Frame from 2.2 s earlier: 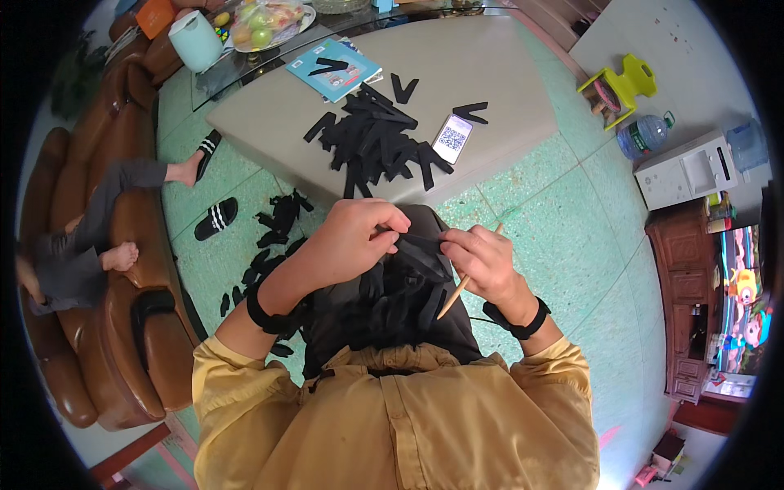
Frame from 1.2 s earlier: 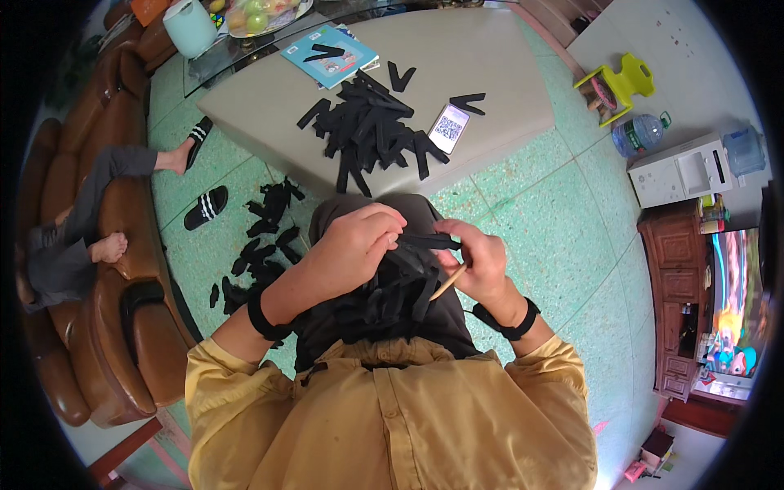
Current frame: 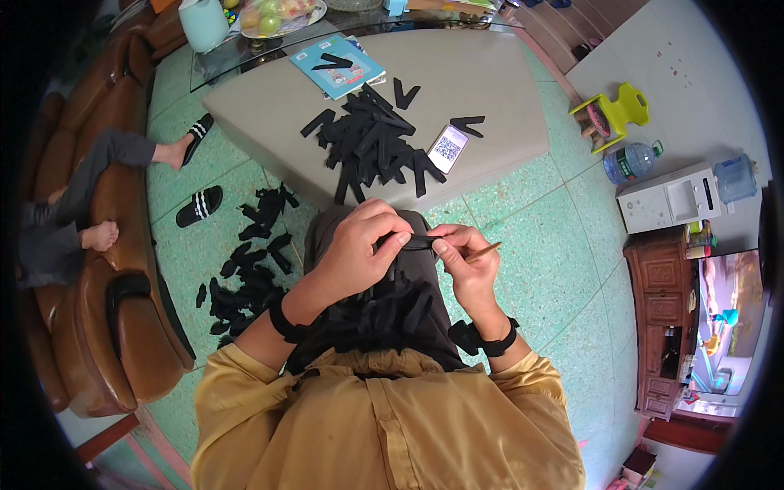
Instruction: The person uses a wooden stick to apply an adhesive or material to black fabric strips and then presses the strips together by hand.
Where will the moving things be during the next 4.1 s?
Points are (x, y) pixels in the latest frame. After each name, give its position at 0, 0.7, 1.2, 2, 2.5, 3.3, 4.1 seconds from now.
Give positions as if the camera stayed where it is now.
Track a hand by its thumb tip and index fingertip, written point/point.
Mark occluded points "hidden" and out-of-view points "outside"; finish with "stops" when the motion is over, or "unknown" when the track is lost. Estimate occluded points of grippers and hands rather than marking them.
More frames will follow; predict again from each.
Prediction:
wooden stick: (474, 256) (466, 242) (451, 271) (447, 256) (463, 237) (458, 248) (441, 264)
black V-shaped fabric piece: (414, 243) (415, 242) (404, 266) (409, 243) (419, 240) (420, 226) (411, 226)
left hand: (403, 234)/(406, 230) (410, 237)/(410, 233) (400, 249)/(392, 245) (399, 235)/(394, 242) (404, 246)/(395, 247) (411, 220)/(415, 223) (399, 225)/(404, 223)
right hand: (437, 244)/(442, 246) (429, 236)/(437, 238) (434, 261)/(437, 266) (423, 249)/(431, 252) (434, 231)/(434, 236) (428, 246)/(427, 239) (427, 246)/(421, 238)

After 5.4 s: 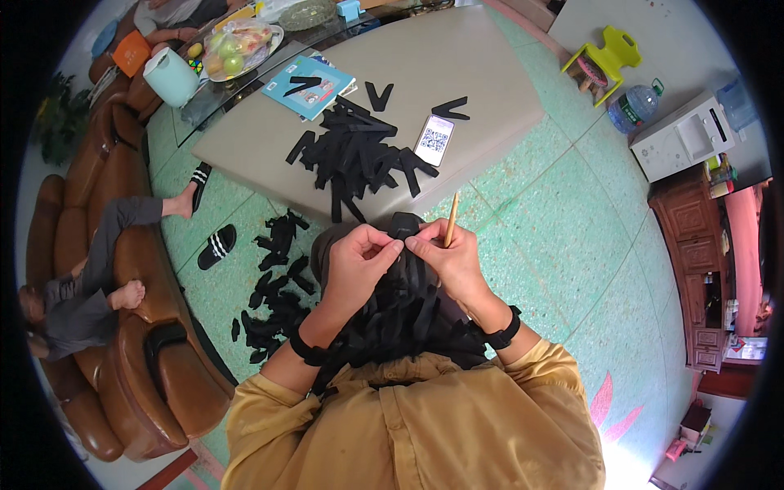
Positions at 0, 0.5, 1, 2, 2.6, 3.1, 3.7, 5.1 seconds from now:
wooden stick: (448, 235) (439, 237) (442, 233) (436, 240) (425, 256) (438, 235) (438, 243) (425, 249)
black V-shaped fabric piece: (404, 239) (403, 239) (405, 237) (404, 258) (397, 260) (396, 249) (403, 250) (392, 212)
left hand: (396, 245)/(391, 246) (396, 243)/(388, 246) (398, 240)/(389, 242) (395, 258)/(404, 265) (403, 267)/(392, 265) (385, 272)/(388, 253) (388, 247)/(380, 249) (384, 223)/(386, 222)

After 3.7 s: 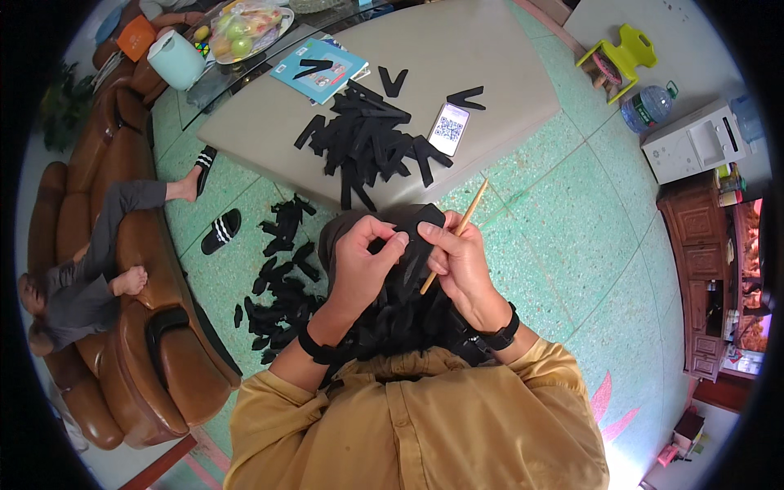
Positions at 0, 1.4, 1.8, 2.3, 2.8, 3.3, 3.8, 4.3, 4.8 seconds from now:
black V-shaped fabric piece: (418, 241) (407, 202) (405, 205) (398, 215) (409, 232) (402, 237) (399, 239) (396, 259) (388, 234)
left hand: (402, 238)/(393, 239) (399, 212)/(401, 211) (395, 212)/(401, 212) (395, 217)/(401, 220) (415, 235)/(421, 231) (399, 240)/(406, 239) (409, 242)/(409, 251) (392, 231)/(400, 244) (398, 238)/(401, 244)
right hand: (423, 223)/(447, 232) (424, 235)/(431, 238) (418, 239)/(416, 251) (432, 245)/(436, 248) (421, 243)/(418, 248) (427, 252)/(428, 252) (422, 255)/(422, 251) (413, 257)/(421, 262) (416, 257)/(424, 261)

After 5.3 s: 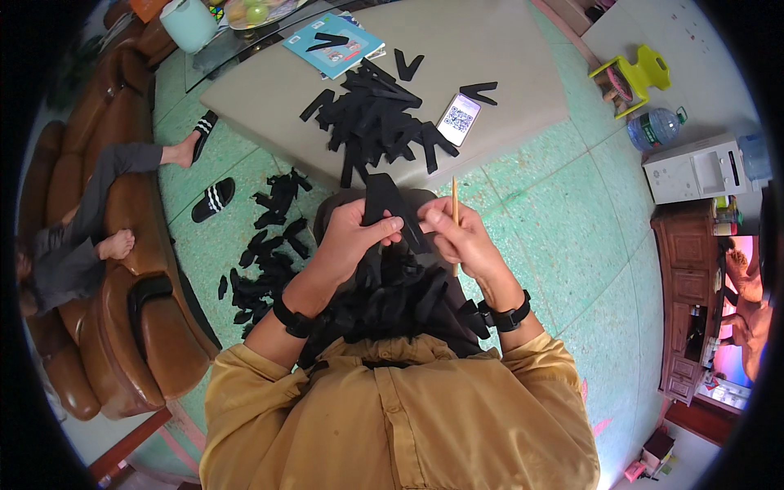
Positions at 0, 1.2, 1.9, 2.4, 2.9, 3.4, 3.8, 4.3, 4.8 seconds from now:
wooden stick: (456, 223) (458, 223) (452, 226) (462, 215) (458, 216) (454, 224) (461, 235) (463, 229) (438, 193)
black V-shaped fabric piece: (387, 208) (410, 227) (407, 230) (419, 232) (422, 234) (415, 220) (397, 203) (402, 206) (373, 171)
left hand: (400, 222)/(397, 222) (411, 228)/(415, 230) (409, 227)/(415, 231) (408, 228)/(419, 238) (411, 240)/(415, 247) (408, 222)/(406, 230) (397, 195)/(399, 209) (384, 186)/(394, 195) (334, 170)/(350, 174)
right hand: (423, 225)/(424, 224) (426, 226)/(427, 227) (425, 226)/(427, 232) (432, 217)/(435, 224) (424, 217)/(440, 228) (424, 228)/(434, 238) (430, 242)/(431, 245) (434, 231)/(434, 234) (409, 199)/(410, 201)

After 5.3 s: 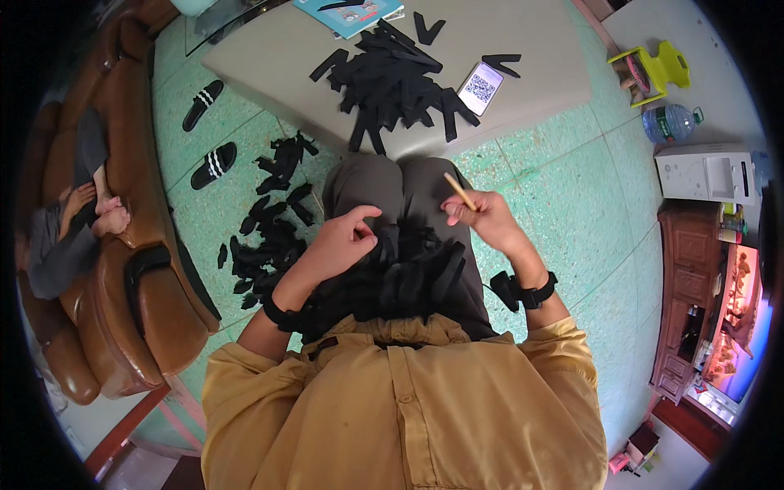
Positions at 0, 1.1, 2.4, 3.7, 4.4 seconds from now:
wooden stick: (467, 198) (454, 216) (441, 209) (428, 217) (435, 202)
black V-shaped fabric piece: (385, 235) (415, 210) (417, 198) (419, 208) (421, 190)
left hand: (375, 235)/(377, 228) (401, 206)/(404, 176) (413, 180)/(417, 177) (421, 181)/(415, 178) (424, 187)/(426, 177)
right hand: (451, 207)/(446, 205) (440, 205)/(443, 192) (440, 214)/(451, 226) (426, 217)/(444, 226) (435, 206)/(435, 227)

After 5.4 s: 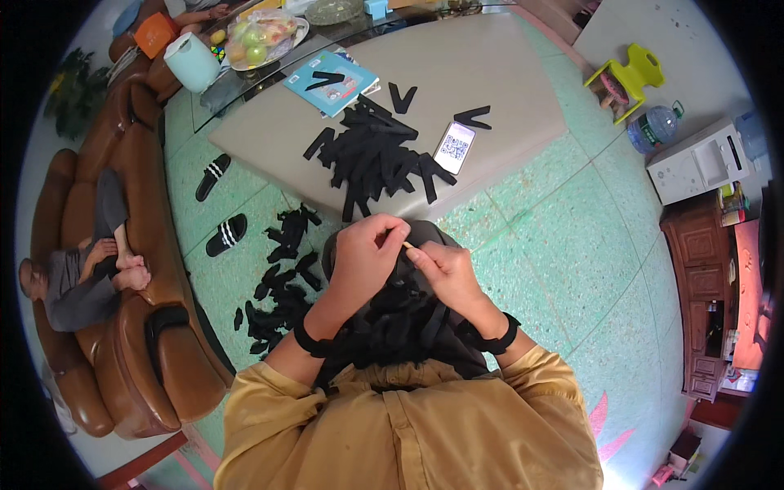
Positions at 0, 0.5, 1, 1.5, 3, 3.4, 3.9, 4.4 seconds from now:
wooden stick: (413, 250) (416, 249) (415, 250) (425, 246) (449, 252) (462, 235) (454, 232) (445, 235)
black V-shaped fabric piece: (402, 251) (401, 243) (402, 235) (409, 241) (412, 245) (432, 259) (426, 258) (419, 251)
left hand: (401, 235)/(398, 226) (400, 241)/(392, 234) (401, 238)/(397, 232) (409, 242)/(409, 223) (397, 227)/(397, 222) (418, 243)/(419, 241) (419, 256)/(418, 240) (409, 248)/(415, 235)
right hand: (412, 254)/(423, 266) (415, 252)/(421, 271) (415, 253)/(422, 267) (423, 250)/(430, 263) (444, 270)/(451, 275) (442, 242)/(438, 243) (434, 237)/(435, 243) (424, 241)/(426, 243)

